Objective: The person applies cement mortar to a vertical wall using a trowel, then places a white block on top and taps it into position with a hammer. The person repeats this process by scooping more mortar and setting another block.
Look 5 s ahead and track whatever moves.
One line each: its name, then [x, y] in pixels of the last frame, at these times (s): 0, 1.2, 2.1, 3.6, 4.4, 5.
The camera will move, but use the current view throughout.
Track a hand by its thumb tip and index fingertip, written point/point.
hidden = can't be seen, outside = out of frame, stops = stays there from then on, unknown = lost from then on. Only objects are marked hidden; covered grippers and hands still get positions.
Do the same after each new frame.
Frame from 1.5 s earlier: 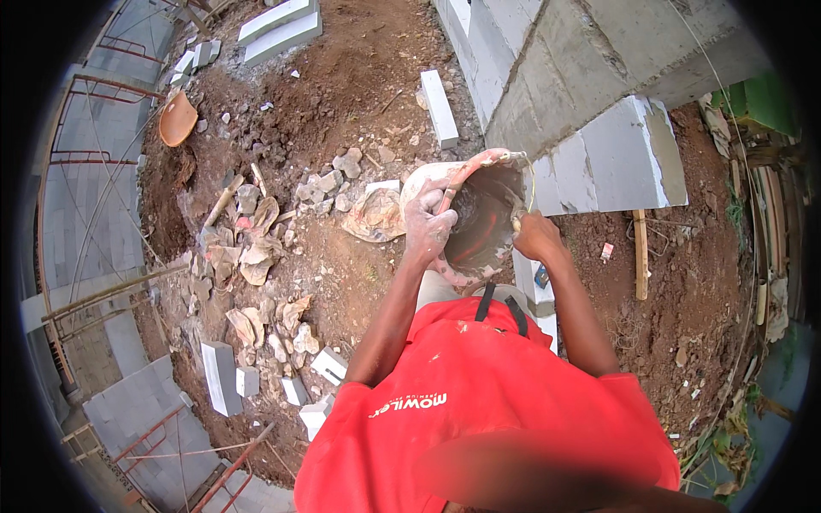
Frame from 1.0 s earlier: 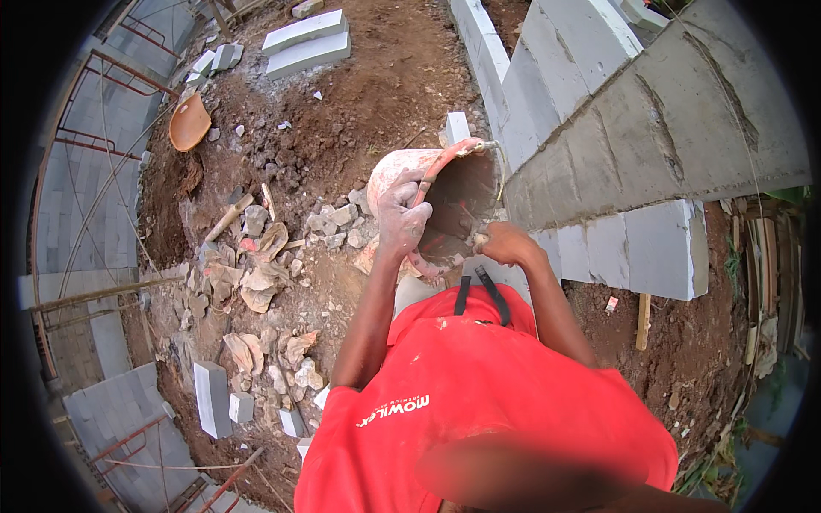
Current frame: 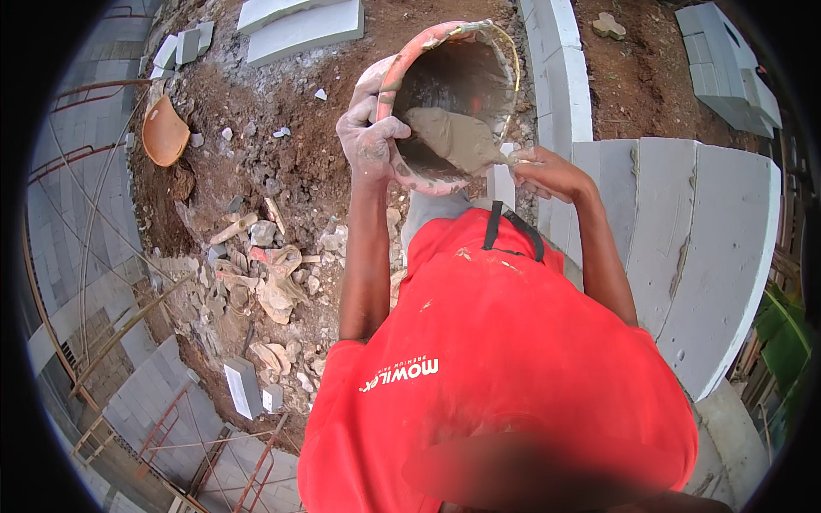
pink mortar bucket with yellow handle: [443, 105] outside outside outside outside outside
trowel with wooden handle: [477, 147] outside outside outside outside outside
left hand: [403, 137]/[396, 128] outside outside outside outside outside
right hand: [514, 174]/[517, 183] outside outside outside outside/[570, 10] outside

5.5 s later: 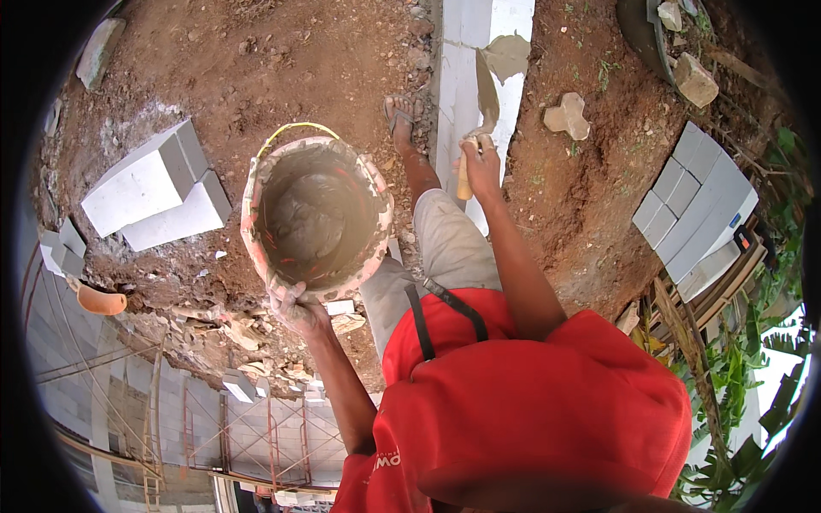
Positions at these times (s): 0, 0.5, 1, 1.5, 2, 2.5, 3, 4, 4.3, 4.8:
pink mortar bucket with yellow handle: [318, 218] [306, 236] [304, 222] [307, 209] [309, 225] [306, 224] [300, 242] [326, 427] [345, 434] [382, 428]
trowel with wooden handle: [485, 115] [466, 99] [490, 64] [505, 108] [474, 83] [473, 77] [499, 113] [282, 328] [328, 380] [344, 380]
left hand: [300, 288]/[269, 264] [288, 302]/[259, 282] [283, 285]/[254, 262] [284, 279]/[252, 255] [287, 284]/[259, 262] [288, 287]/[258, 265] [289, 313]/[257, 290] [313, 388]/[321, 390] [342, 411]/[350, 412] [377, 408]/[384, 406]
right hand: [466, 140]/[468, 139] [438, 105]/[451, 110] [485, 69]/[465, 72] [472, 115]/[469, 121] [449, 94]/[451, 105] [439, 95]/[450, 100] [457, 121]/[466, 125] [296, 332]/[281, 318] [334, 384]/[325, 372] [348, 382]/[341, 377]

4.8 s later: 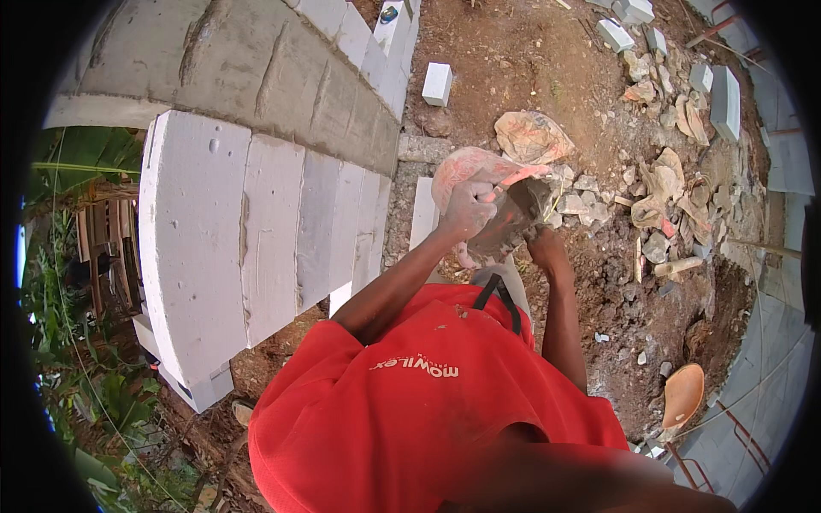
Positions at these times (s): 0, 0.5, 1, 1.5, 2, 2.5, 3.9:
pink mortar bucket with yellow handle: [494, 199] [502, 87] [497, 11] [479, 15] [459, 43] [463, 30] [463, 30]
trowel with wooden handle: [532, 228] [541, 156] [540, 122] [513, 62] [502, 55] [501, 48] outside
short white concrete block: [437, 83] [437, 83] [437, 83] [437, 83] [437, 83] [438, 78] outside
left hand: [490, 209]/[474, 206] [499, 91]/[479, 89] [504, 18]/[494, 17] [464, 22]/[460, 22] [434, 54]/[430, 55] [449, 87]/[423, 78] outside
right hand: [525, 235]/[535, 231] [540, 137]/[546, 140] [524, 66]/[523, 74] [516, 35]/[518, 42] [502, 33]/[504, 36] [502, 27]/[505, 32] outside

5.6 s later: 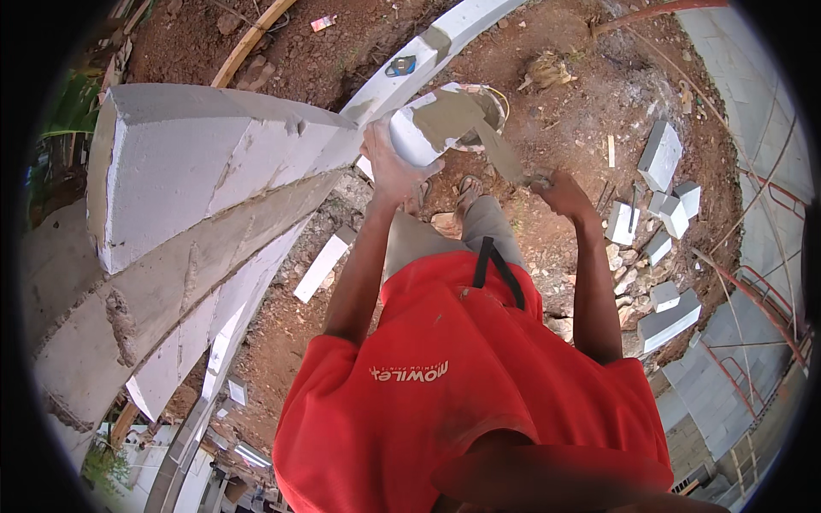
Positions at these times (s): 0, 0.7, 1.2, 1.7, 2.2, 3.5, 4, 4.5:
trowel with wooden handle: [509, 164] [497, 134] [490, 117] stops
short white concrete block: [430, 128] [425, 198] [400, 97] [379, 167] [379, 161] hidden hidden hidden
left hand: [439, 162]/[392, 111] [455, 227]/[370, 209] [382, 238]/[288, 170] [373, 258]/[298, 181] [351, 227]/[309, 173] [132, 205]/[96, 154] unknown
right hand: [527, 178]/[533, 173] [497, 122]/[477, 117] [526, 97]/[464, 64] [457, 188]/[434, 139] [438, 201]/[418, 163] unknown

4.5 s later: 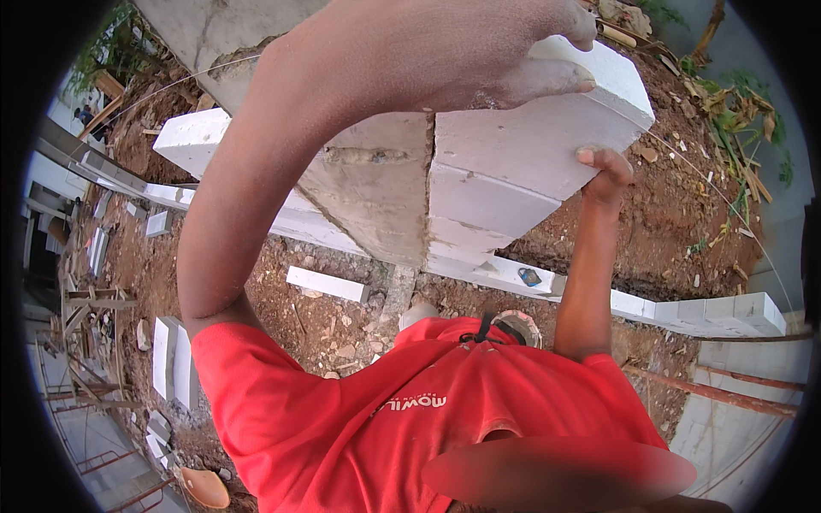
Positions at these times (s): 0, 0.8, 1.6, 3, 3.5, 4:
short white concrete block: [539, 122] [531, 109] [522, 116] [560, 132] [543, 118] [559, 132]
left hand: [576, 67]/[550, 39] [547, 22]/[461, 10] [537, 37]/[466, 24] [527, 31]/[485, 15] [515, 22]/outside [548, 16]/[521, 4]
right hand: [584, 153]/[593, 96] [570, 160]/[580, 104] [649, 130]/[627, 88] [508, 379]/[504, 376] [494, 414]/[489, 411] [523, 393]/[513, 392]

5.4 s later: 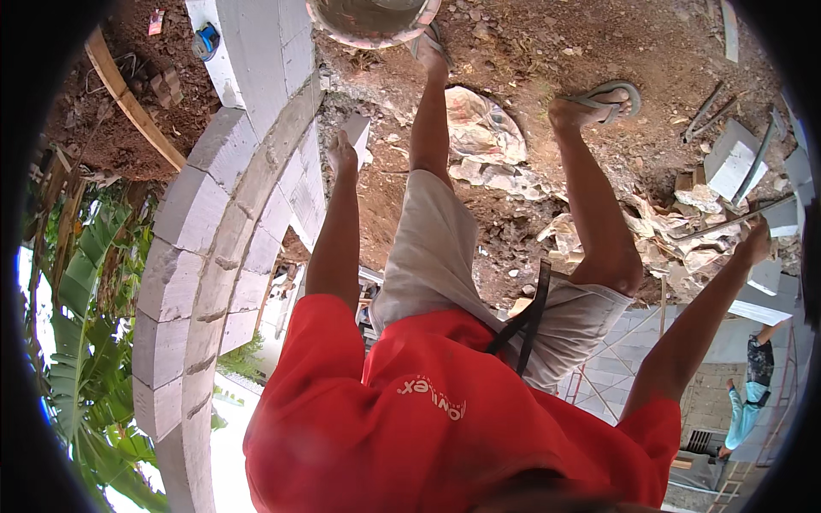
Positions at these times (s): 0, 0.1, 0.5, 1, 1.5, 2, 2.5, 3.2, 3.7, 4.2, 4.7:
metal-handled hatchet hammer: [757, 160] [757, 160] [755, 147] [771, 166] [381, 150] [100, 304] [105, 388] [106, 388] [101, 398] [110, 395] [123, 466]
left hand: [343, 132]/[348, 136] [343, 127]/[347, 131] [384, 130]/[383, 132] [387, 167]/[386, 182] [394, 182]/[396, 185] [234, 313]/[233, 313] [167, 445]/[172, 457] [152, 418]/[153, 427] [150, 418]/[153, 425] [148, 421]/[151, 427] [168, 429]/[172, 440]
right hand: [762, 210]/[759, 209] [760, 194]/[760, 201] [748, 155]/[748, 159] [734, 151]/[730, 158] [511, 173]/[512, 185] [132, 317]/[150, 304] [138, 428]/[148, 427] [144, 428]/[152, 430] [143, 429]/[150, 431] [150, 425]/[157, 427] [174, 473]/[164, 461]

